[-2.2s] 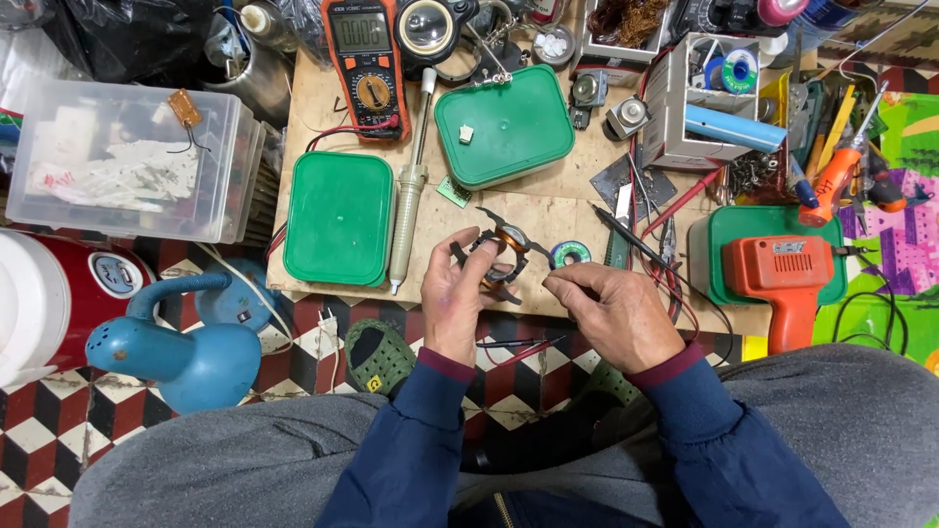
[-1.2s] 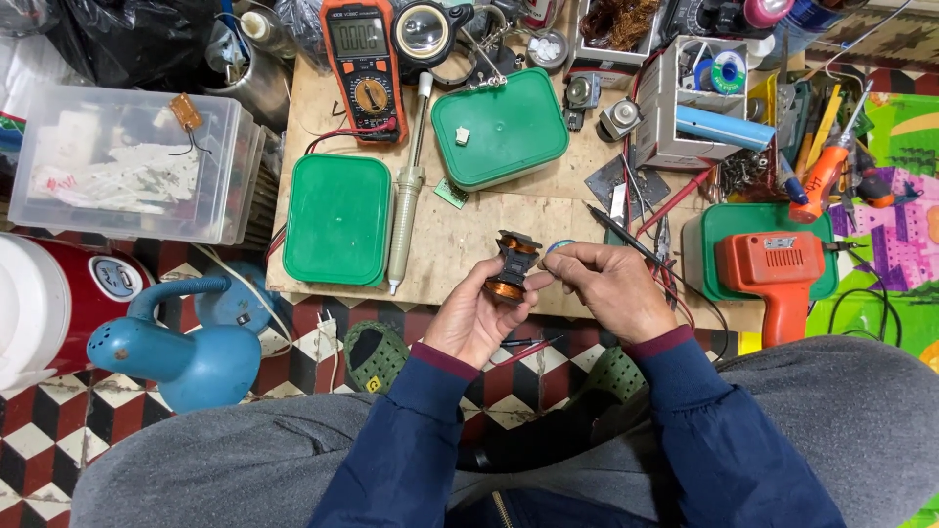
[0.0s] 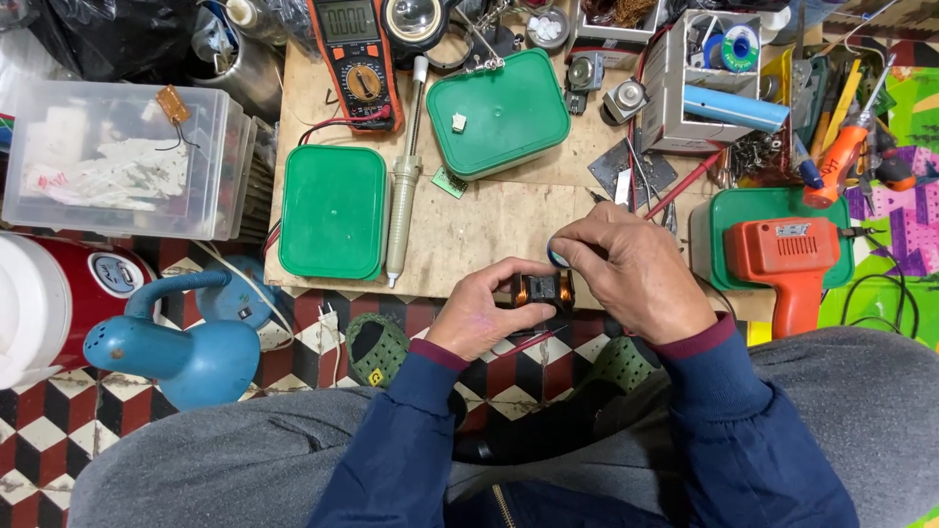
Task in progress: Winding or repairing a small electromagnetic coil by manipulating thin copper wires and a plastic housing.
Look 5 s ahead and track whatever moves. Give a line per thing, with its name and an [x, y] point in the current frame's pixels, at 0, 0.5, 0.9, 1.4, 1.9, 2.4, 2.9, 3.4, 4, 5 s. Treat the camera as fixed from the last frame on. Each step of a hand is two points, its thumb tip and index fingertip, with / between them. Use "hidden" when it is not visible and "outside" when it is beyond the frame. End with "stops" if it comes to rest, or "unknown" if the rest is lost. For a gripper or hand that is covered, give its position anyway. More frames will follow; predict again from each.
black motor stator with copper coils: [541, 290] [525, 268] [519, 257] [514, 260] [499, 255] [494, 255] [508, 264] [505, 271] [510, 280] [524, 282]
left hand: [553, 315]/[550, 268] [545, 287]/[533, 253] [539, 274]/[513, 246] [519, 255]/[504, 244] [506, 253]/[486, 239] [490, 242]/[486, 240] [491, 252]/[523, 259] [495, 258]/[532, 267] [495, 258]/[528, 279] [544, 307]/[521, 274]
right hand: [566, 241]/[553, 249] [565, 285]/[560, 292] [568, 285]/[558, 291] [567, 279]/[558, 287] [569, 278]/[559, 284] [568, 282]/[559, 291] [570, 273]/[561, 281] [576, 259]/[563, 268] [544, 253]/[532, 255] [548, 237]/[539, 235]

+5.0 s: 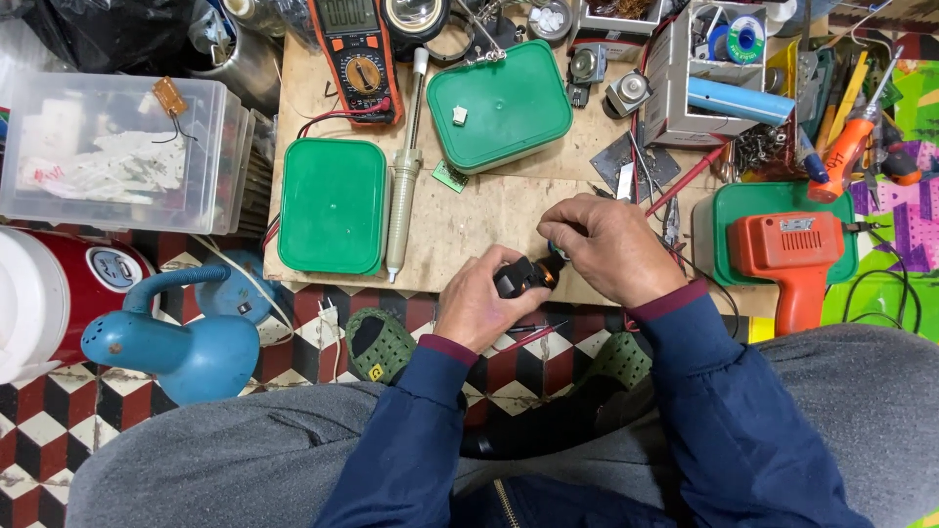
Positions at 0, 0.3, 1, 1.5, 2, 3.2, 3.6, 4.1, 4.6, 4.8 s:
black motor stator with copper coils: [525, 276] [505, 255] [485, 243] [478, 244] [467, 238] [466, 236] [494, 255] [505, 261] stops
left hand: [546, 301]/[522, 268] [525, 271]/[505, 227] [502, 254]/[480, 218] [488, 240]/[474, 227] [482, 234]/[462, 225] [475, 228]/[454, 214] [504, 244]/[505, 220] [510, 261]/[509, 224] [501, 269]/[507, 232] [505, 274]/[511, 235]
right hand: [550, 230]/[541, 228] [551, 247]/[543, 234] [540, 261]/[537, 262] [540, 266]/[535, 276] [535, 272]/[532, 283] [533, 276]/[534, 290] [523, 204]/[518, 219] [519, 180]/[517, 188] [530, 169]/[519, 183] [542, 164]/[535, 172]

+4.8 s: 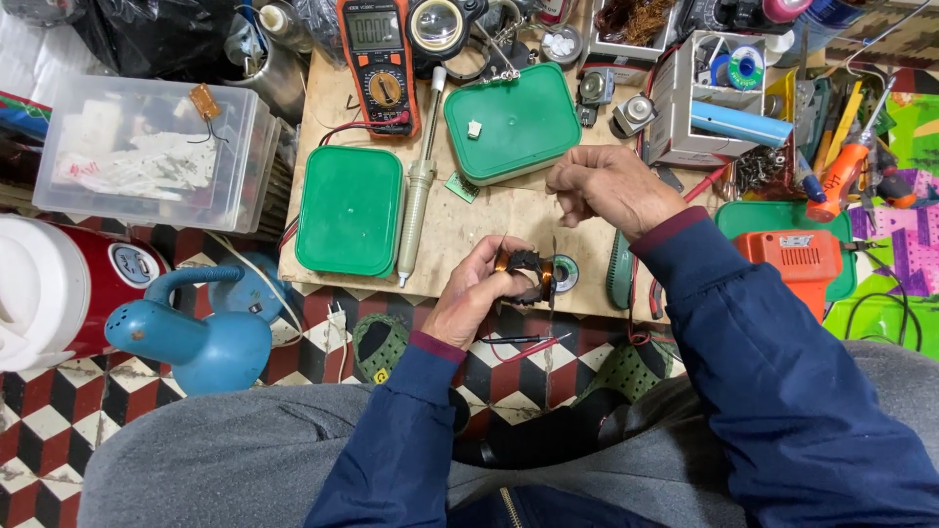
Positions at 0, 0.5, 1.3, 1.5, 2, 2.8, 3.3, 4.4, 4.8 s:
black motor stator with copper coils: [524, 276] [528, 271] [542, 286] [533, 280] [540, 281] [534, 280] [518, 272] [521, 276] [530, 282]
left hand: [520, 285]/[526, 249] [525, 293]/[532, 250] [543, 303]/[554, 282] [536, 293]/[538, 271] [525, 310]/[543, 286] [537, 302]/[539, 293] [524, 292]/[521, 283] [526, 296]/[525, 286] [535, 300]/[530, 295]
right hand: [560, 182]/[552, 189] [575, 163]/[571, 174] [583, 158]/[575, 171] [580, 168]/[579, 198] [574, 206]/[575, 225] [598, 263]/[599, 281] [592, 310]/[593, 322] [619, 275]/[612, 284] [644, 247]/[636, 254]

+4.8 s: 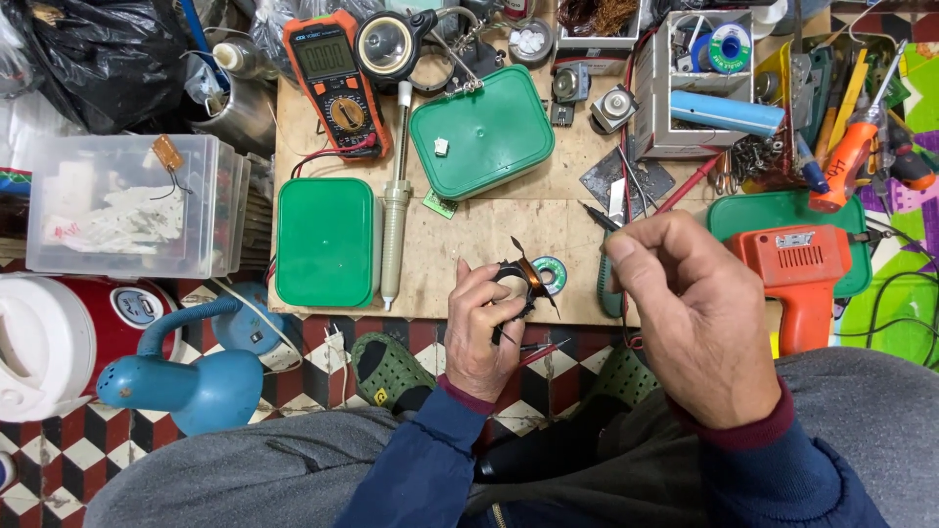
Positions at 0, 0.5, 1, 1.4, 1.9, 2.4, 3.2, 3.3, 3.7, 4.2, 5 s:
black motor stator with copper coils: [516, 287] [500, 273] [493, 267] [492, 267] [485, 269] [485, 275] [488, 275] [489, 275] [479, 276] [494, 275] [476, 259]
left hand: [525, 305]/[515, 303] [505, 296]/[500, 281] [501, 288]/[485, 270] [499, 286]/[486, 267] [486, 275]/[469, 253] [485, 265]/[469, 252] [485, 263]/[482, 255] [488, 261]/[485, 247] [483, 261]/[489, 236] [498, 265]/[503, 245] [459, 243]/[489, 250]
right hand: [620, 252]/[613, 260] [579, 312]/[574, 318] [569, 326]/[576, 343] [570, 326]/[573, 338] [561, 327]/[561, 330] [552, 319]/[558, 331] [537, 283]/[536, 303] [530, 267]/[522, 283] [506, 215]/[512, 225] [518, 202]/[534, 213] [535, 209]/[547, 220]

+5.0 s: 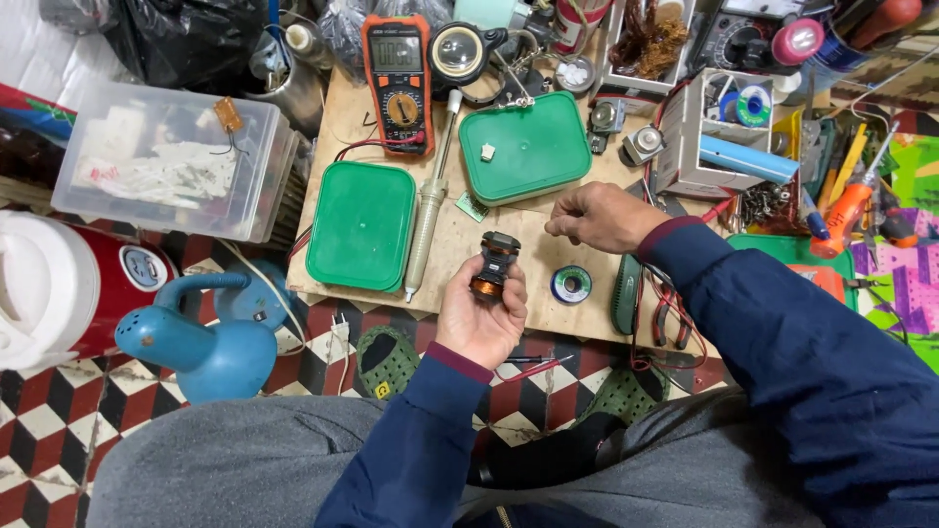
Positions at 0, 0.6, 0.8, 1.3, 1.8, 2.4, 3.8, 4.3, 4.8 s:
black motor stator with copper coils: [494, 267] [486, 264] [496, 265] [529, 282] [552, 304] [540, 291] [511, 268] [538, 282] [554, 303]
left hand: [481, 250]/[508, 261] [476, 251]/[508, 254] [484, 252]/[517, 257] [516, 260]/[537, 283] [566, 305]/[556, 294] [557, 296]/[542, 286] [504, 251]/[501, 261] [532, 267]/[542, 267] [567, 297]/[559, 288]
right hand: [554, 229]/[562, 241] [566, 223]/[572, 236] [560, 227]/[565, 241] [544, 228]/[552, 239] [554, 213]/[561, 227] [563, 222]/[576, 242] [572, 285]/[590, 301] [571, 260]/[571, 273] [577, 232]/[576, 246]

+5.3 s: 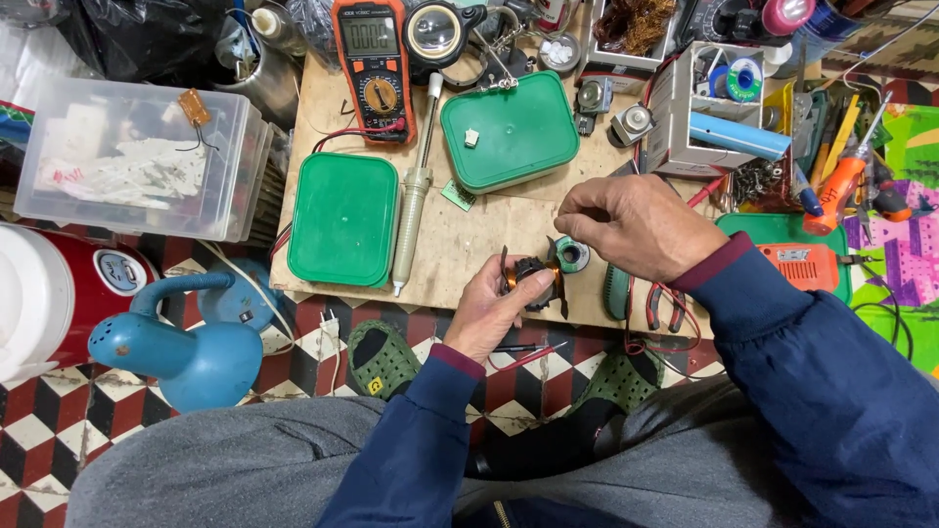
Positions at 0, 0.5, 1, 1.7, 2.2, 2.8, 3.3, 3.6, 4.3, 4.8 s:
black motor stator with copper coils: [531, 280] [499, 250] [500, 252] [487, 248] [491, 251] [522, 269] [558, 294] [564, 294] [545, 279] [524, 266]
left hand: [549, 276]/[534, 264] [527, 254]/[497, 233] [515, 239]/[503, 237] [503, 236]/[482, 233] [500, 233]/[486, 236] [511, 241]/[523, 255] [580, 314]/[568, 277] [583, 322]/[568, 275] [555, 301]/[541, 279] [546, 282]/[518, 265]
right hand: [568, 220]/[571, 238] [584, 266]/[590, 291] [585, 279]/[594, 298] [586, 293]/[597, 312] [591, 292]/[598, 310] [574, 276]/[571, 292] [582, 222]/[573, 233] [587, 211]/[580, 222] [606, 255]/[601, 251] [598, 286]/[599, 286]

